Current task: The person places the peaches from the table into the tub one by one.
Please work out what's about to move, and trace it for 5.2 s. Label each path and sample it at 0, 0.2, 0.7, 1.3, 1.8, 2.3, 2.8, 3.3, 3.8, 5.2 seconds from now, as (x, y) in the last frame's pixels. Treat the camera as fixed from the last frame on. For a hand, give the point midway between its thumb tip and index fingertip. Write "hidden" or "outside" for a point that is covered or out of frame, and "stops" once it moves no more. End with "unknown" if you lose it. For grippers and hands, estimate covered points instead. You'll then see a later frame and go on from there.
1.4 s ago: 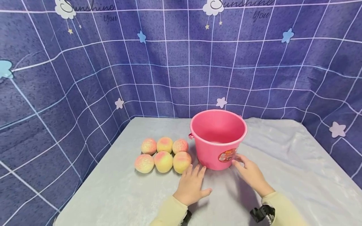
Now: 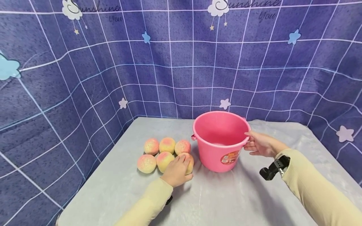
left hand: (187, 167) (184, 165) (184, 163) (184, 164) (184, 163) (184, 163) (184, 164) (185, 164) (182, 162) (180, 158)

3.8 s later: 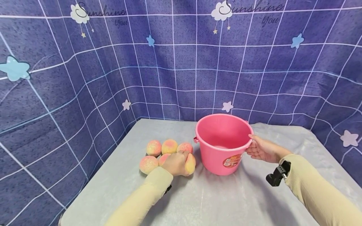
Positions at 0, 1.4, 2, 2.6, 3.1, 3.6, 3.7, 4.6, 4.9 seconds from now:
yellow-pink peach: (187, 164) (185, 161) (182, 157) (182, 155) (182, 152) (182, 153) (183, 153) (185, 149) (186, 149)
left hand: (185, 164) (182, 159) (179, 155) (178, 154) (178, 151) (179, 151) (179, 151) (182, 148) (183, 147)

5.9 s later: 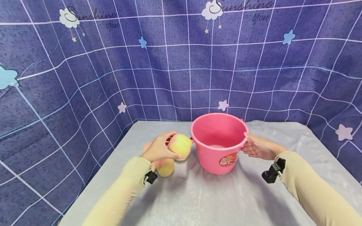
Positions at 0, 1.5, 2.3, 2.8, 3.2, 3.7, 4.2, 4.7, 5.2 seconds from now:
yellow-pink peach: (180, 147) (183, 136) (189, 132) (195, 130) (200, 129) (202, 129) (205, 127) stops
left hand: (176, 145) (180, 136) (186, 133) (191, 130) (195, 129) (199, 128) (202, 126) stops

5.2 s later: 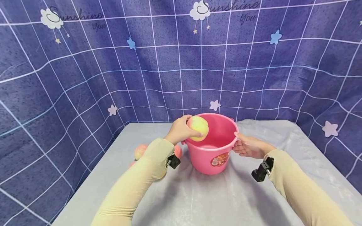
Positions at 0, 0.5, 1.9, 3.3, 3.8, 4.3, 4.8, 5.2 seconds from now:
yellow-pink peach: (197, 128) (201, 129) (208, 128) hidden hidden hidden hidden hidden
left hand: (194, 126) (197, 126) (205, 125) (197, 121) (173, 127) (160, 153) (156, 164) (156, 167)

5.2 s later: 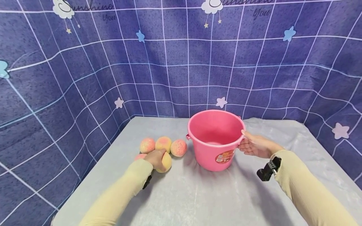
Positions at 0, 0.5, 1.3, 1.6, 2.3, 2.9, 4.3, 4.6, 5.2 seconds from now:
yellow-pink peach: (163, 162) (163, 163) (165, 163) (164, 161) (164, 156) (170, 154) (181, 133) (186, 129) (196, 122)
left hand: (162, 161) (162, 161) (164, 161) (163, 160) (162, 153) (167, 153) (178, 131) (183, 127) (193, 121)

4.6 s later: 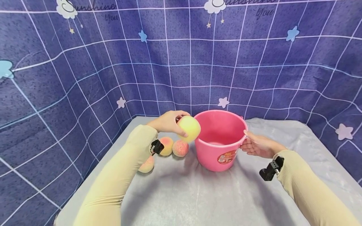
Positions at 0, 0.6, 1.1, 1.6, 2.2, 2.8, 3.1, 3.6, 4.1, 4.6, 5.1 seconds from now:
yellow-pink peach: (188, 129) (199, 123) (207, 122) (211, 127) (215, 130) (217, 132) (217, 134) (218, 140) stops
left hand: (185, 127) (196, 121) (204, 119) (209, 124) (213, 128) (215, 129) (217, 126) (213, 123) (196, 118) (167, 126) (155, 141)

